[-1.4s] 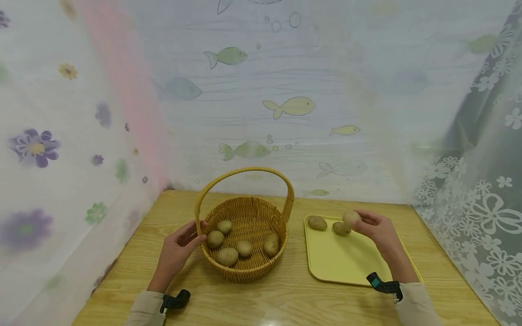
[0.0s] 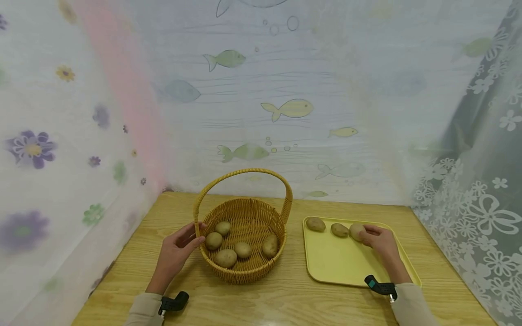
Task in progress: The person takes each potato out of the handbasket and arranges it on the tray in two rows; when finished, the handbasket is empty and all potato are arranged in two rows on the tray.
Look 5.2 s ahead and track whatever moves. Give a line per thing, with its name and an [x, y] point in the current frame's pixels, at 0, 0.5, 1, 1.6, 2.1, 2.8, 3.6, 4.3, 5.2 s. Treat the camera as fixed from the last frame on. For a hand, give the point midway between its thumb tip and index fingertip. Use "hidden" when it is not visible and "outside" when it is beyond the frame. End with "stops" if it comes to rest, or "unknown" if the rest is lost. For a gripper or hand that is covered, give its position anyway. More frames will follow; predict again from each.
right hand: [358, 229] [362, 227] [363, 217] [334, 212] [306, 214] [275, 218] [254, 221] [240, 234] [236, 247]

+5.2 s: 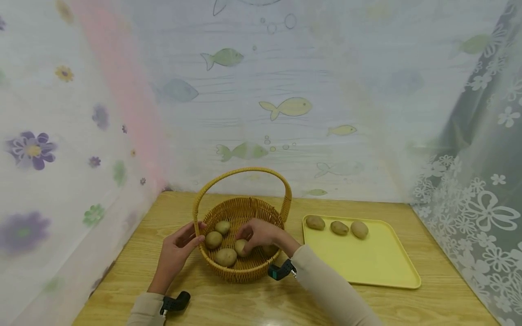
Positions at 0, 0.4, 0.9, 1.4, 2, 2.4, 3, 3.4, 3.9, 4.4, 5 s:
potato: [242, 247] [241, 235] [244, 227] [246, 224] [250, 222] [255, 220] [264, 218] [269, 217] [277, 216] [290, 213] [303, 213]
right hand: [236, 246] [235, 235] [239, 226] [241, 222] [246, 220] [250, 218] [260, 216] [266, 215] [275, 212] [288, 210] [300, 210]

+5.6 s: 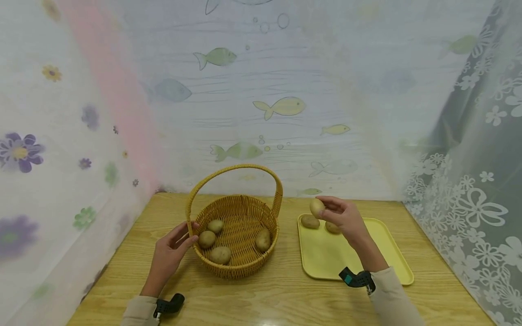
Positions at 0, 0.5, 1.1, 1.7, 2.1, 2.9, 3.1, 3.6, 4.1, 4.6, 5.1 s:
potato: [317, 208] [332, 208] [349, 210] [361, 211] [367, 214] [374, 225] stops
right hand: [315, 205] [329, 205] [346, 206] [358, 207] [365, 209] [370, 220] [370, 222] [372, 225] [372, 224] [371, 214] [349, 206]

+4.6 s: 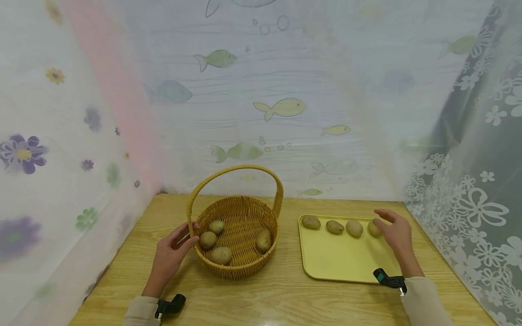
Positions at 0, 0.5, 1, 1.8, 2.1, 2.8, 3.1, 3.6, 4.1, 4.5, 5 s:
right hand: [372, 214] [350, 206] [328, 207] [289, 215] [276, 213] [261, 207] [254, 206] [244, 204] [232, 207] [224, 212] [218, 217]

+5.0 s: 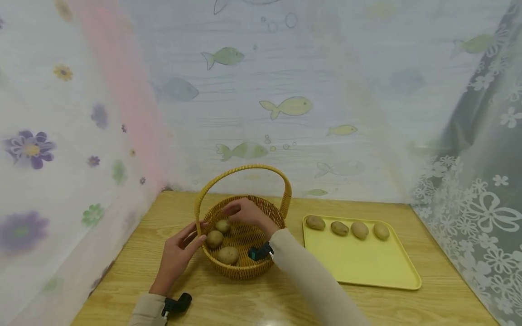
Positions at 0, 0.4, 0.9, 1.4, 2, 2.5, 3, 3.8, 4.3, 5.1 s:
potato: [223, 225] [223, 226] [225, 226] [225, 220] [230, 214] [235, 215] [246, 214] [268, 215] [275, 216] [290, 220]
right hand: [222, 215] [219, 224] [221, 224] [221, 218] [226, 213] [231, 214] [243, 211] [265, 213] [272, 215] [288, 219]

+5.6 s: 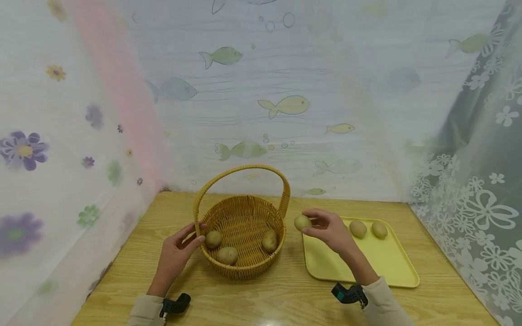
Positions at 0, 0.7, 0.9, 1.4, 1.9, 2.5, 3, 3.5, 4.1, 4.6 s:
potato: [303, 223] [315, 232] [317, 233] [318, 238] stops
potato: [269, 241] [269, 241] [269, 241] [269, 241] [269, 241] [269, 241] [269, 241] [269, 241] [268, 242] [259, 233]
right hand: [300, 221] [312, 229] [314, 230] [315, 235] [313, 237] [314, 236] [297, 225] [266, 227] [268, 238] [257, 233]

